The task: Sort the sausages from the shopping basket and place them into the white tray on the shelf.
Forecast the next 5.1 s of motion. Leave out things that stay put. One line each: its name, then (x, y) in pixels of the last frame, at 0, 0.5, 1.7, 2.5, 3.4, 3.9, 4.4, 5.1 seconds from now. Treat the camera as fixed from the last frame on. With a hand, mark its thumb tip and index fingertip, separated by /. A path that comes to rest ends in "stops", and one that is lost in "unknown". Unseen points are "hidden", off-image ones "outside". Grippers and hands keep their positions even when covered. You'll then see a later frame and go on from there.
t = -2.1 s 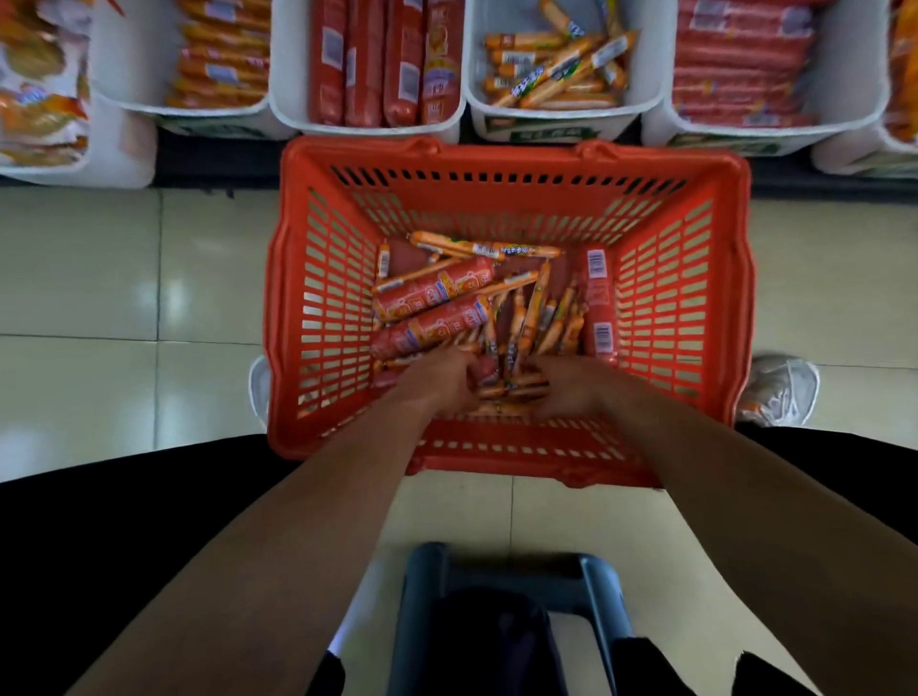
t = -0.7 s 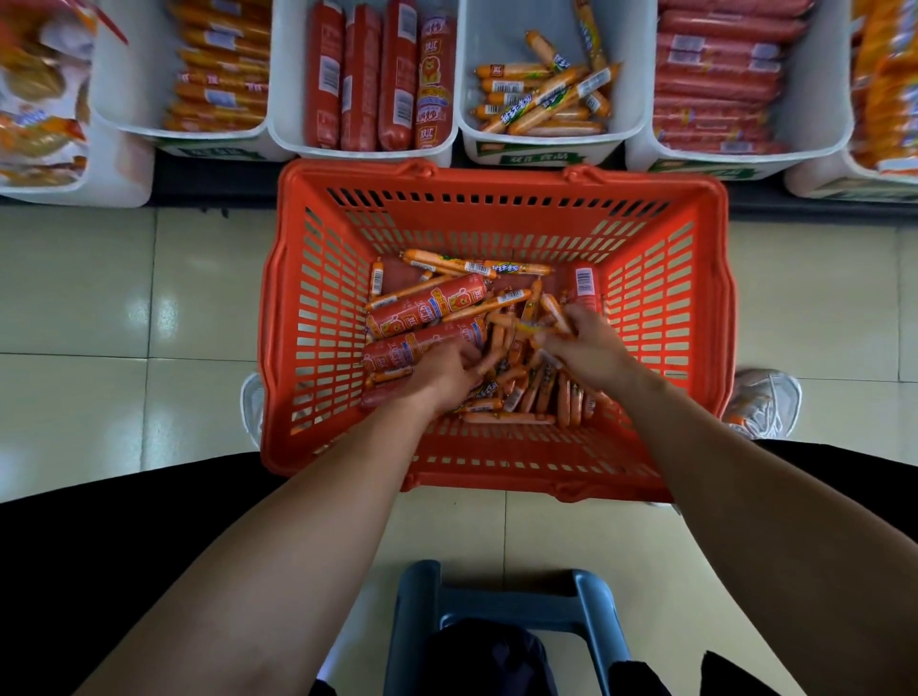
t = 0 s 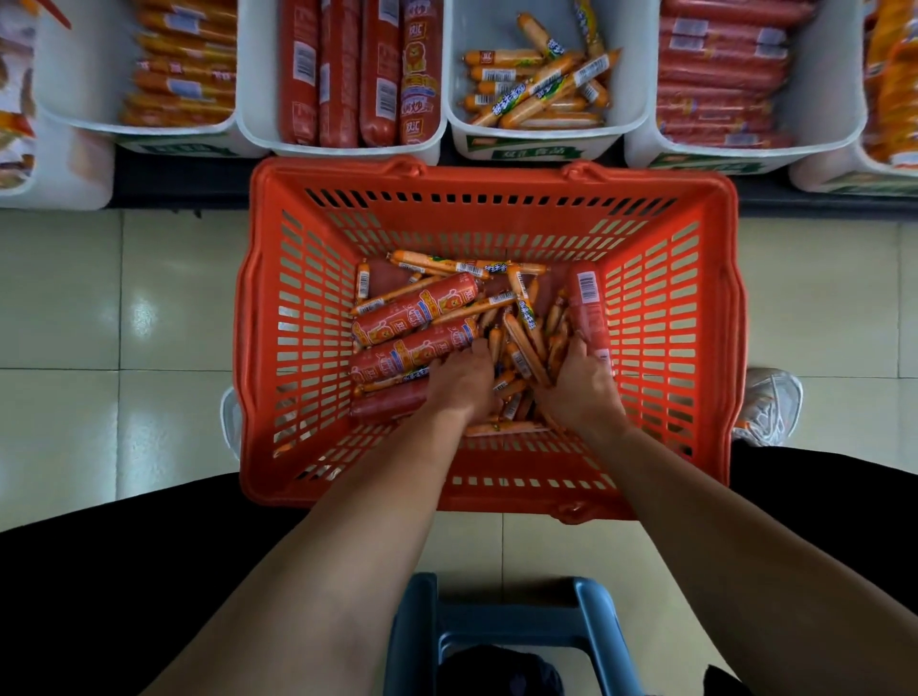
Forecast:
bunch of thin orange sausages: (534, 356) (536, 357) (552, 349) (619, 248) (508, 80) (555, 89) stops
bunch of thin orange sausages: (493, 359) (493, 359) (483, 366) (439, 278) (338, 110) (482, 21) (562, 56) (552, 62)
left hand: (511, 391)/(483, 352) (515, 378)/(485, 360) (514, 360)/(502, 350) (483, 245)/(464, 219) (370, 76)/(368, 47) (519, 8)/outside (551, 86)/(545, 32) (542, 48)/outside
right hand: (530, 380)/(571, 343) (518, 391)/(559, 333) (535, 366)/(543, 349) (578, 262)/(604, 277) (524, 108)/(518, 66) (650, 69)/(634, 51) (673, 83)/(652, 68) (647, 94)/(658, 33)

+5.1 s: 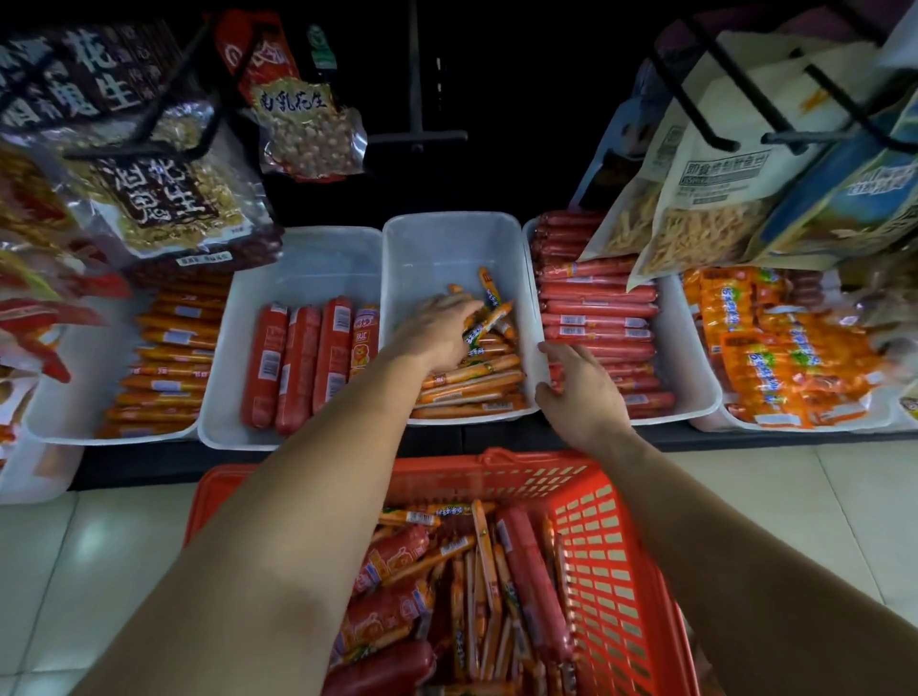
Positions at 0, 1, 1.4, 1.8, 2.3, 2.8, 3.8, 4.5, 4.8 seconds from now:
thick red sausage: (532, 578) (532, 578) (532, 578) (532, 578) (532, 578) (532, 578) (528, 580) (529, 574) (518, 597)
left hand: (460, 344)/(481, 295) (467, 348)/(462, 318) (471, 341)/(478, 310) (493, 355)/(494, 336) (476, 314)/(483, 298) (478, 338)/(477, 315) outside/(397, 653) (398, 643)/(383, 584) (360, 648)/(367, 595)
right hand: (543, 383)/(543, 340) (543, 382)/(541, 341) (542, 382)/(541, 342) (542, 381)/(539, 342) (544, 382)/(539, 341) (544, 380)/(540, 343) (514, 674)/(527, 629) (499, 613)/(547, 563) (484, 639)/(522, 598)

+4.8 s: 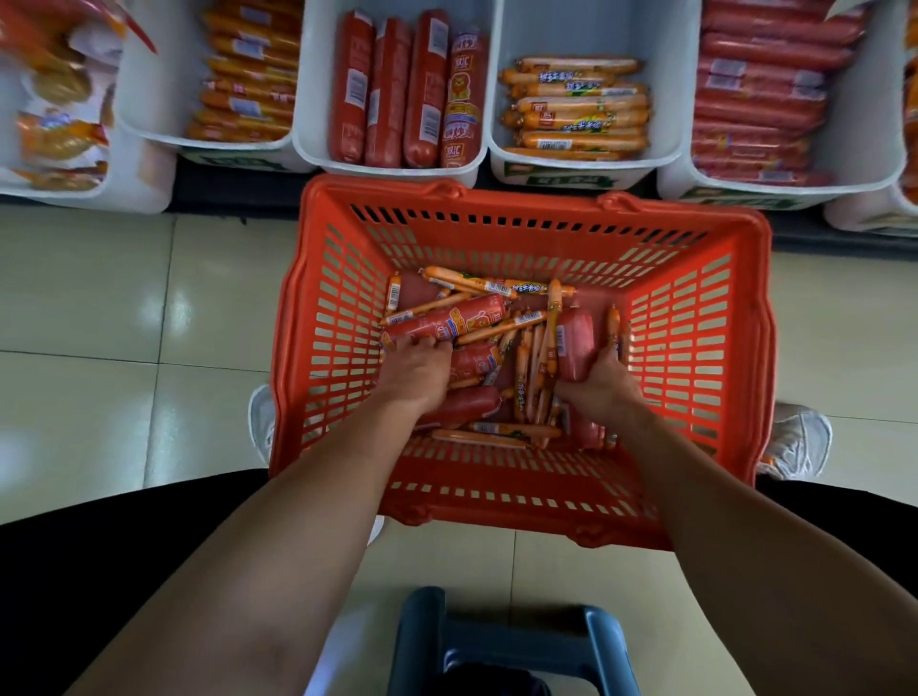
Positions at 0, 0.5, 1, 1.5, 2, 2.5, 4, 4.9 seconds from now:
thick red sausage: (578, 370) (571, 327) (473, 172) (415, 79) (404, 60) stops
thick red sausage: (448, 364) (435, 367) (318, 208) (296, 118) (352, 64) (360, 76) stops
left hand: (437, 382)/(443, 346) (453, 384)/(436, 345) (335, 195)/(321, 186) (303, 94)/(298, 107) (358, 44)/(331, 52) (392, 217)/(388, 209) (487, 379)/(447, 330) (493, 376)/(440, 341)
right hand: (550, 389)/(586, 368) (553, 350)/(572, 329) (415, 176)/(454, 163) (416, 71)/(434, 80) (482, 137)/(484, 119) (516, 241)/(516, 220) (513, 366)/(577, 316) (514, 364)/(543, 346)

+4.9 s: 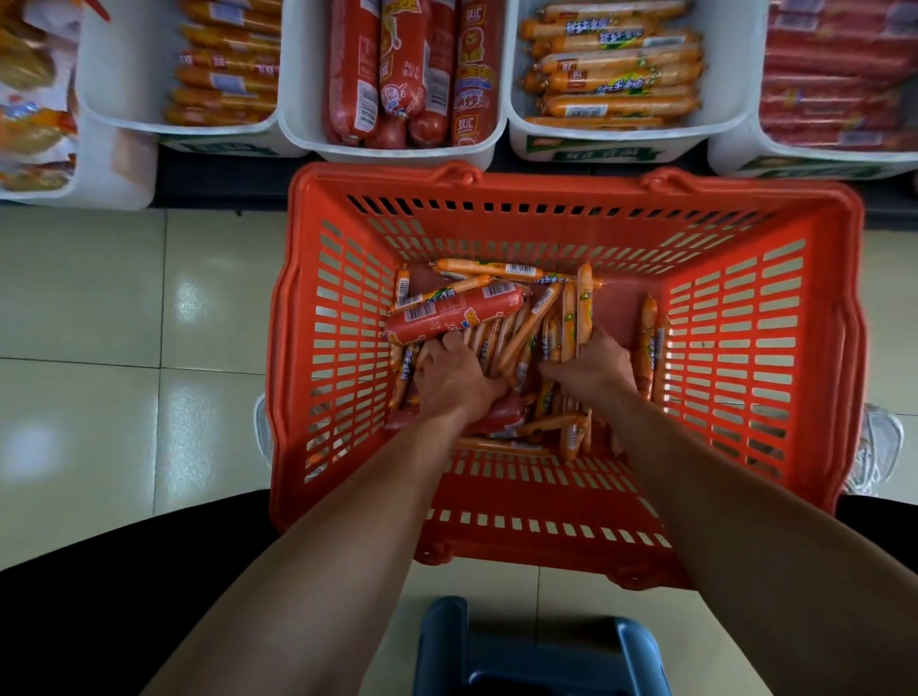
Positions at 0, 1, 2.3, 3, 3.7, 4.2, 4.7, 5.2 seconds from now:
bunch of thin orange sausages: (575, 359) (576, 360) (628, 359) (857, 60) outside (615, 63) (665, 53) (665, 53)
bunch of thin orange sausages: (495, 349) (505, 349) (486, 352) (400, 136) outside outside outside (643, 47)
left hand: (515, 378)/(455, 339) (532, 359)/(505, 360) (544, 339)/(502, 321) (493, 154)/(434, 99) outside (421, 2)/outside outside (627, 76)/outside
right hand: (538, 364)/(569, 342) (536, 365)/(552, 361) (581, 382)/(602, 393) (729, 153)/(818, 132) outside (613, 56)/outside outside (801, 45)/(796, 2)

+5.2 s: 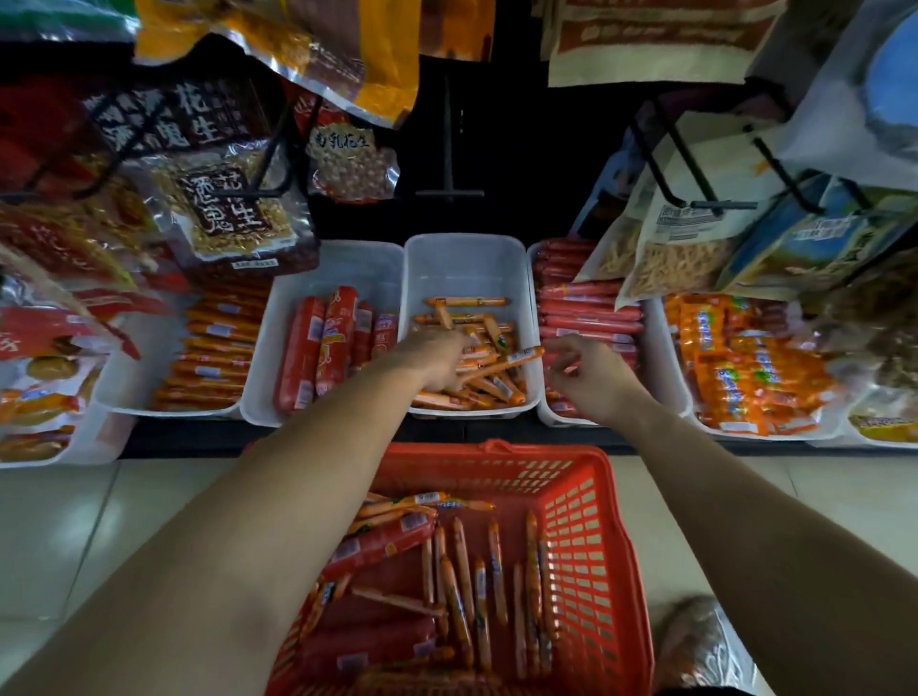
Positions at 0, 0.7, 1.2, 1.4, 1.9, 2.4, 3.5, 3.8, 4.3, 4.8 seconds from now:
bunch of thin orange sausages: (495, 370) (466, 357) (462, 361) (457, 360) (469, 365) (461, 363) (469, 363) (467, 364) (470, 361) (484, 367)
bunch of thin orange sausages: (473, 366) (439, 381) (444, 381) (437, 374) (448, 369) (443, 363) (452, 360) (451, 359) (457, 352) (482, 350)
left hand: (465, 383)/(471, 338) (417, 398)/(424, 370) (450, 399)/(444, 388) (430, 368)/(431, 356) (435, 346)/(440, 334) (445, 349)/(445, 332) (447, 350)/(442, 311) (450, 350)/(454, 332) (452, 321)/(464, 302) (497, 329)/(516, 308)
right hand: (548, 374)/(542, 353) (488, 381)/(498, 350) (488, 375)/(472, 359) (462, 372)/(463, 355) (465, 382)/(476, 343) (457, 397)/(483, 334) (489, 354)/(467, 333) (467, 343)/(464, 334) (505, 351)/(496, 345) (539, 356)/(532, 335)

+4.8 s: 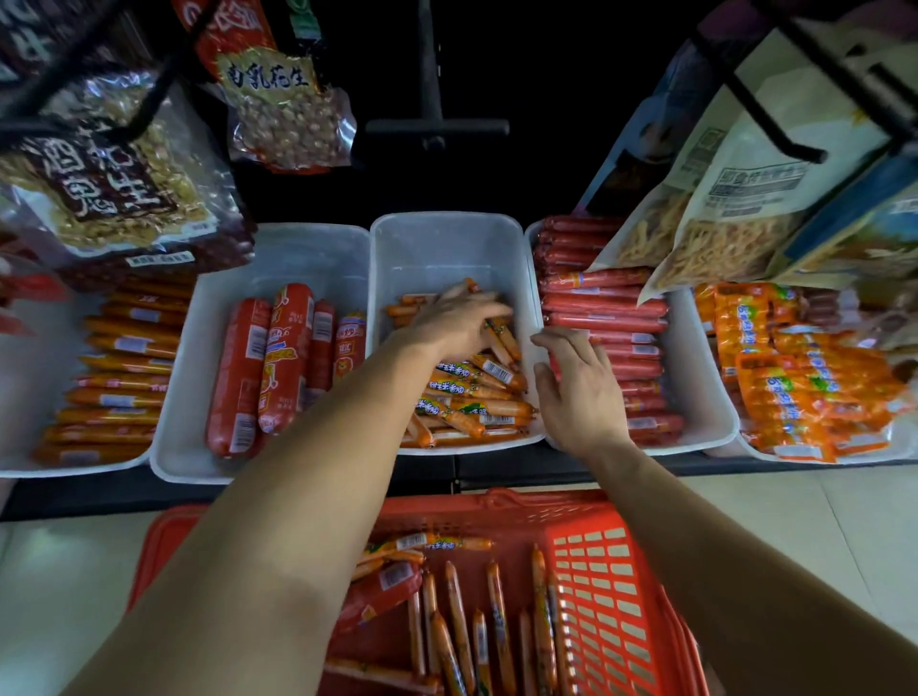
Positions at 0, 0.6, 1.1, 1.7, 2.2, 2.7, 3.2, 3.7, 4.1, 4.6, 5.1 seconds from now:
bunch of thin orange sausages: (476, 380) (468, 383) (451, 389) (454, 390) (455, 389) (450, 385) (451, 386) (464, 394) (453, 384) stops
bunch of thin orange sausages: (473, 359) (457, 349) (442, 351) (441, 352) (450, 353) (452, 346) (458, 344) (457, 344) (459, 340) (457, 337) (450, 340)
left hand: (491, 333)/(514, 304) (450, 356)/(445, 326) (426, 359)/(454, 327) (429, 428)/(444, 409) (448, 391)/(445, 353) (448, 307)/(446, 258) (452, 323)/(464, 312) (480, 355)/(476, 329) (458, 303)/(450, 273) (475, 351)/(467, 315) (448, 369)/(446, 327)
right hand: (547, 368)/(538, 341) (519, 371)/(519, 345) (474, 399)/(473, 380) (480, 385)/(475, 390) (475, 412)/(478, 382) (492, 382)/(488, 349) (497, 390)/(493, 356) (504, 394)/(504, 359) (502, 394)/(497, 378) (500, 396)/(490, 385) (494, 392)/(483, 359)

